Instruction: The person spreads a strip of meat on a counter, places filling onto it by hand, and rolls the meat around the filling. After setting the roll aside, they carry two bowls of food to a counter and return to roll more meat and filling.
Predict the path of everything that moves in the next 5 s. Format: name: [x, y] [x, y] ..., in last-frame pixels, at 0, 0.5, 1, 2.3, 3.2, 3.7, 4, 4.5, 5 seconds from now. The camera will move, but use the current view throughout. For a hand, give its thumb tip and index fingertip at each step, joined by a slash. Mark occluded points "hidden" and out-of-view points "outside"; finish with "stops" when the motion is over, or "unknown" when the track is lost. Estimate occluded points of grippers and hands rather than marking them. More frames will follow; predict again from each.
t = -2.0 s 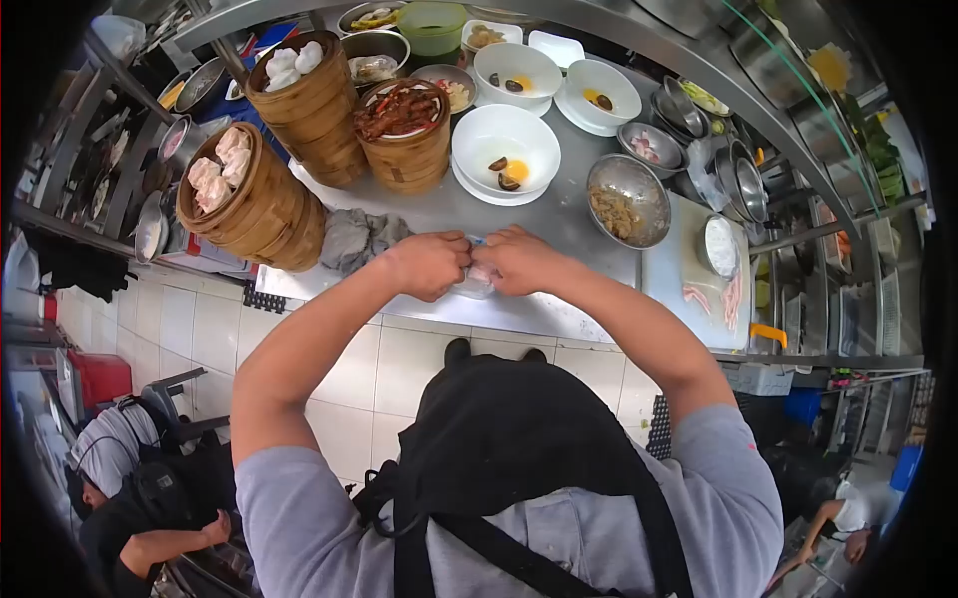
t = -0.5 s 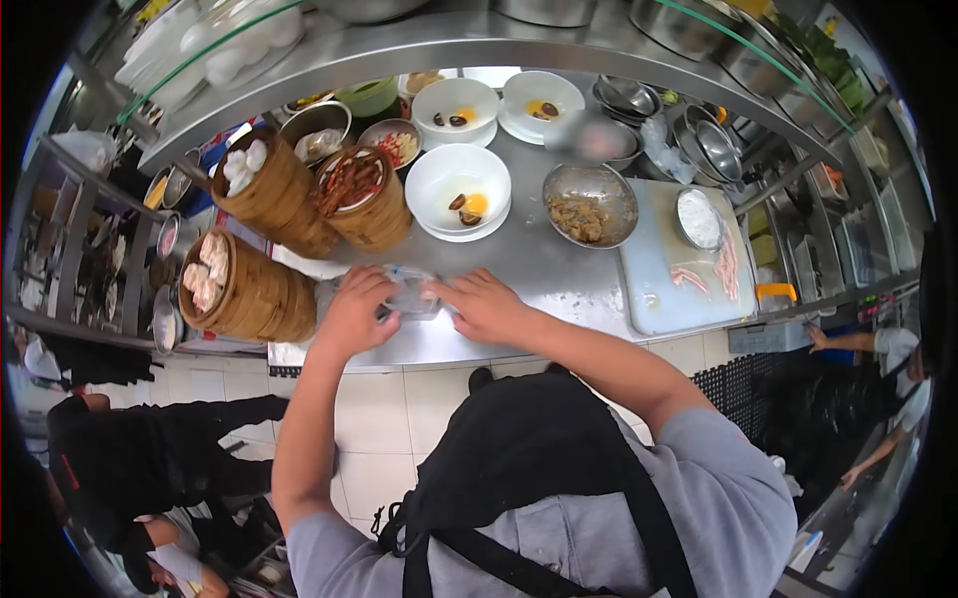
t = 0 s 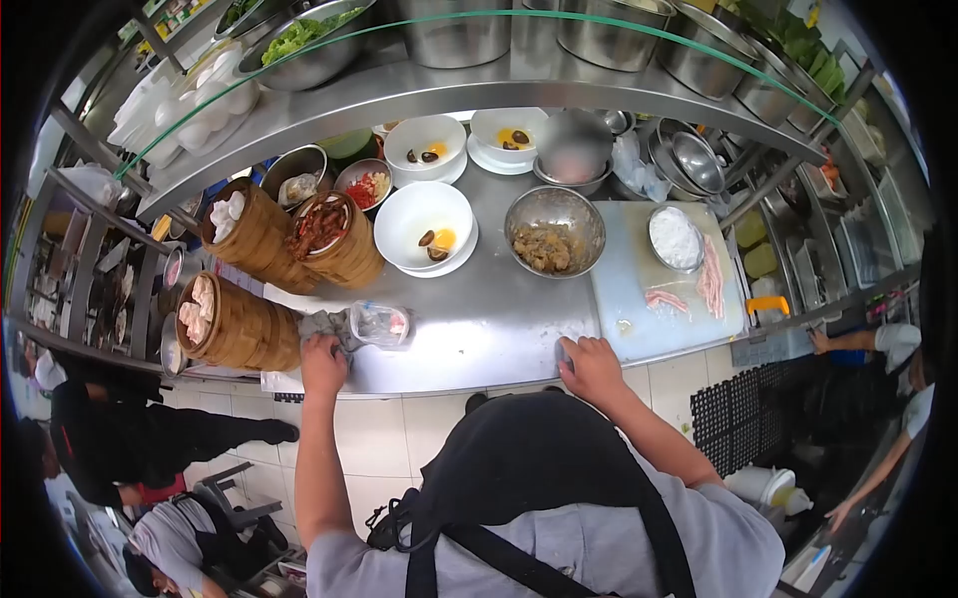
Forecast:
long strip of raw pork belly: [711, 277] [711, 277] [711, 277] [734, 257] [755, 253] [794, 248] [641, 331] [508, 333] [522, 335]
left hand: [336, 352]/[336, 343] [343, 346]/[338, 347] [679, 273]/[678, 269] [745, 229]/[744, 229] [777, 201]/[779, 202] [788, 191]/[794, 193] [570, 301]/[575, 297] [425, 313]/[433, 296] [478, 352]/[480, 333]
right hand: [564, 366]/[564, 340] [594, 342]/[594, 328] [680, 356]/[678, 352] [726, 262]/[723, 265] [729, 293]/[732, 288] [758, 272]/[739, 277] [634, 352]/[630, 360] [553, 354]/[543, 339] [574, 359]/[565, 345]

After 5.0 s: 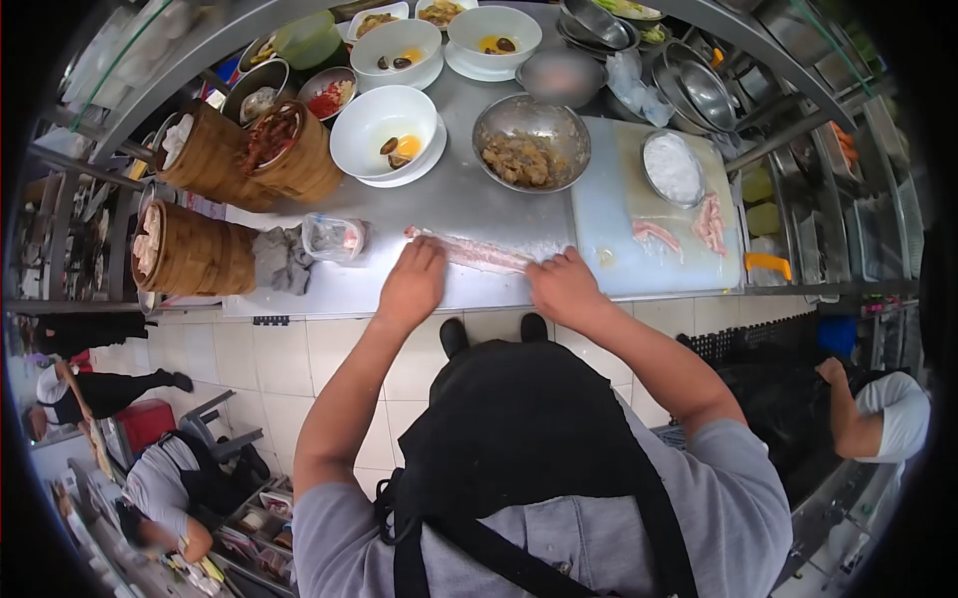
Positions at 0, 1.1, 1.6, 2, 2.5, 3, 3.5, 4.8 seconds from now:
long strip of raw pork belly: [476, 253] [465, 249] [555, 245] [555, 245] [555, 245] [555, 245] hidden [458, 245]
short strip of raw pork belly: [656, 233] [656, 233] [656, 233] [655, 233] [651, 231] [571, 238] [504, 258] [465, 254]
left hand: [435, 271]/[439, 250] [431, 255]/[398, 214] [574, 241]/[576, 230] [640, 231]/[637, 221] [655, 226]/[646, 222] [571, 245]/[563, 236] [488, 238]/[481, 239] [436, 265]/[440, 253]
right hand: [543, 287]/[535, 270] [536, 297]/[528, 274] [605, 297]/[604, 289] [671, 246]/[673, 246] [663, 238]/[664, 233] [584, 250]/[580, 258] [528, 262]/[527, 274] [502, 276]/[504, 269]

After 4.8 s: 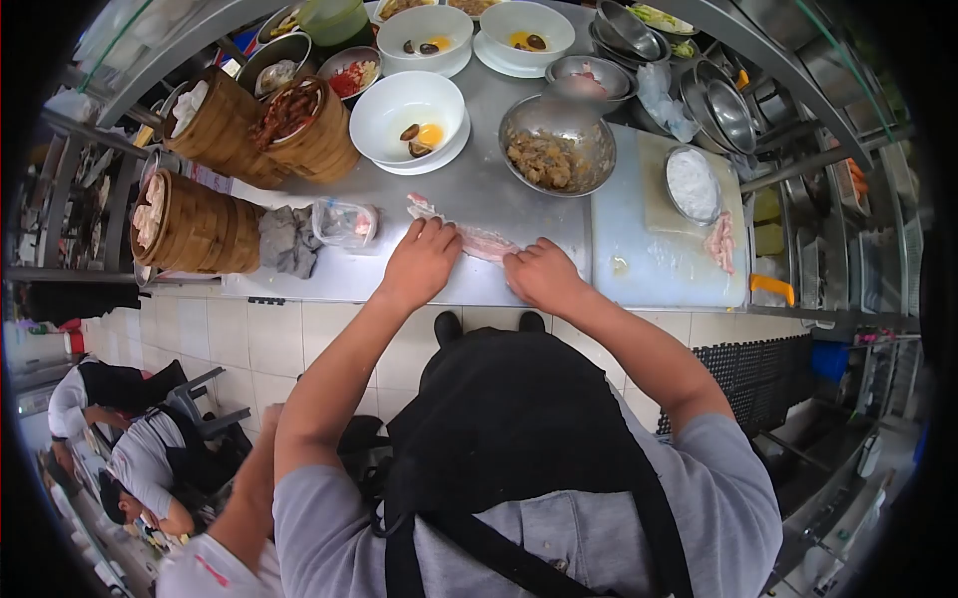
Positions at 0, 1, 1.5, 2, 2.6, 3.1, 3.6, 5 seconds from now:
left hand: [451, 259]/[456, 247] [469, 267]/[458, 228] [474, 279]/[461, 240] [411, 260]/[402, 254] [311, 278]/[298, 263] [314, 281]/[295, 256] [348, 263]/[340, 244] [508, 167]/[508, 136]
right hand: [517, 276]/[519, 270] [513, 281]/[517, 270] [515, 283]/[513, 254] [564, 291]/[560, 273] [561, 288]/[560, 274] [563, 289]/[564, 274] [561, 289]/[560, 280] [562, 288]/[565, 282]

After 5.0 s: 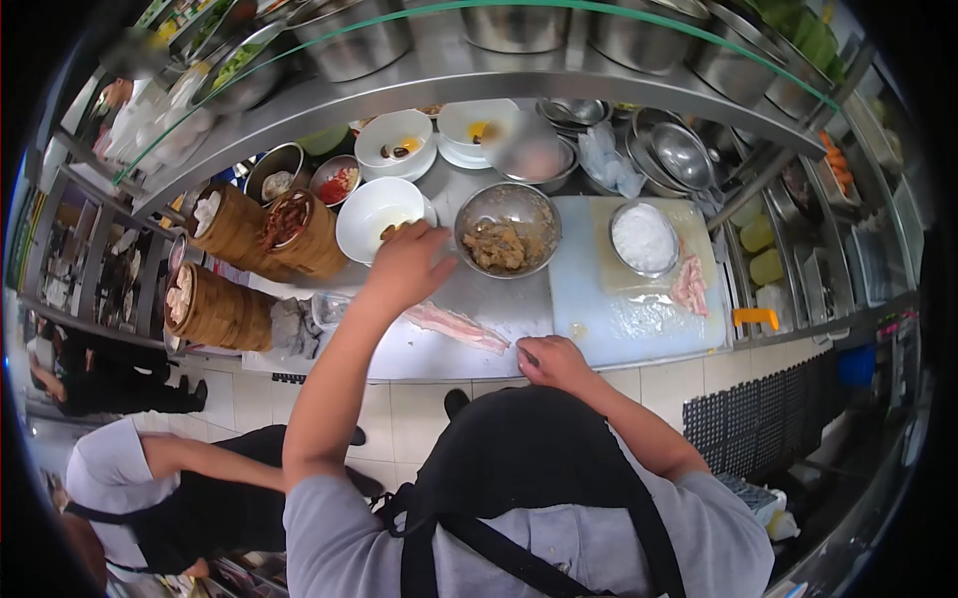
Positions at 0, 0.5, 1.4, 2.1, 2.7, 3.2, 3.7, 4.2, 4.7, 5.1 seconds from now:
square white bowl of curry: [438, 99] [438, 99] [438, 99] [438, 99] [451, 92] [470, 68] [402, 197] [348, 326] [346, 370] [351, 365]
left hand: [447, 260]/[446, 233] [298, 346]/[293, 336] [296, 346]/[292, 336] [335, 364]/[334, 367] [349, 379]/[349, 380] [335, 334]/[338, 333] [319, 257]/[351, 238] [303, 338]/[338, 312] [294, 387]/[335, 359] [304, 383]/[336, 356]
right hand: [521, 358]/[524, 352] [352, 370]/[346, 354] [329, 379]/[332, 370] [514, 81]/[512, 87] [481, 87]/[485, 91] [453, 95]/[449, 93] [438, 179]/[429, 179] [362, 160]/[360, 153] [386, 119]/[386, 120] [419, 107]/[420, 109]

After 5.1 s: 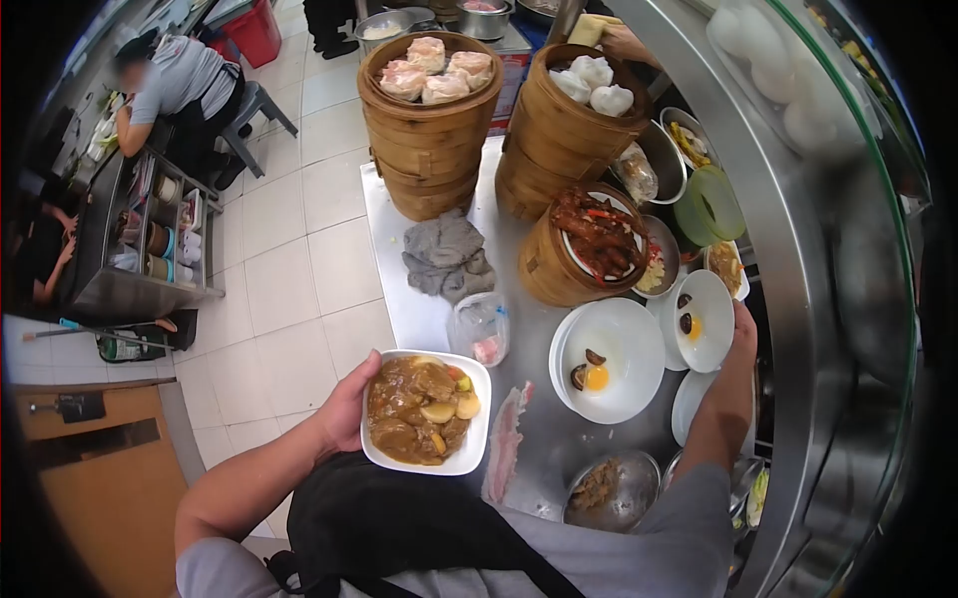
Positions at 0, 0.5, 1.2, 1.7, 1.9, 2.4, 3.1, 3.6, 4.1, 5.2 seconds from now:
square white bowl of curry: [425, 411] [414, 411] [252, 353] [153, 378] [133, 383] [94, 367] [86, 254] [87, 230] stops
square white bowl of curry: [726, 269] [760, 313] [619, 448] [219, 367] [182, 345] [115, 288] [103, 205] [97, 193] stops
left hand: [374, 347]/[427, 367] [369, 346]/[422, 365] [198, 312]/[250, 314] unknown
right hand: [727, 306]/[724, 303] [768, 315]/[767, 306] [627, 495]/[627, 473] [255, 395]/[251, 375] [204, 352]/[202, 342] [123, 282]/[125, 285] [104, 203]/[109, 205] [129, 185]/[135, 187] [169, 227]/[179, 225] [248, 346]/[257, 355]

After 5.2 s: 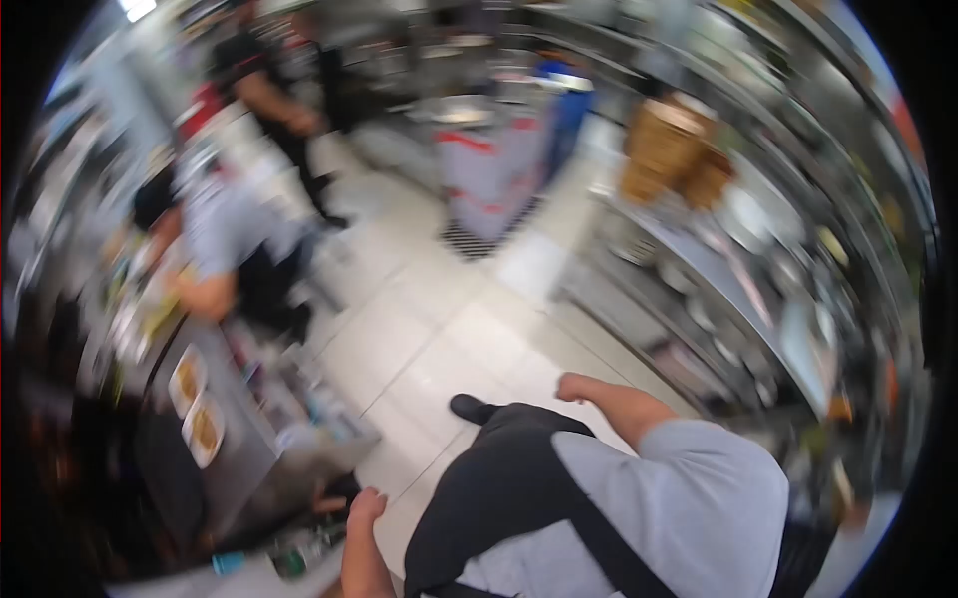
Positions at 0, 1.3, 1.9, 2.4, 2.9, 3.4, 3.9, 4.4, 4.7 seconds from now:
long strip of raw pork belly: hidden [800, 299] [821, 299] stops
lump of brown filling: hidden hidden hidden hidden hidden [787, 292] [827, 333] [826, 337] [804, 307]
left hand: [390, 498]/[381, 495] [752, 317]/[759, 313] [780, 291]/[776, 290] [781, 281]/[778, 279] [776, 297]/[772, 293] [787, 293]/[783, 287] [827, 334]/[825, 330] [826, 335]/[823, 333] [807, 305]/[801, 307]
right hand: [558, 394]/[566, 397] [766, 345]/[767, 336] [769, 342]/[765, 337] [770, 347]/[767, 344] stops

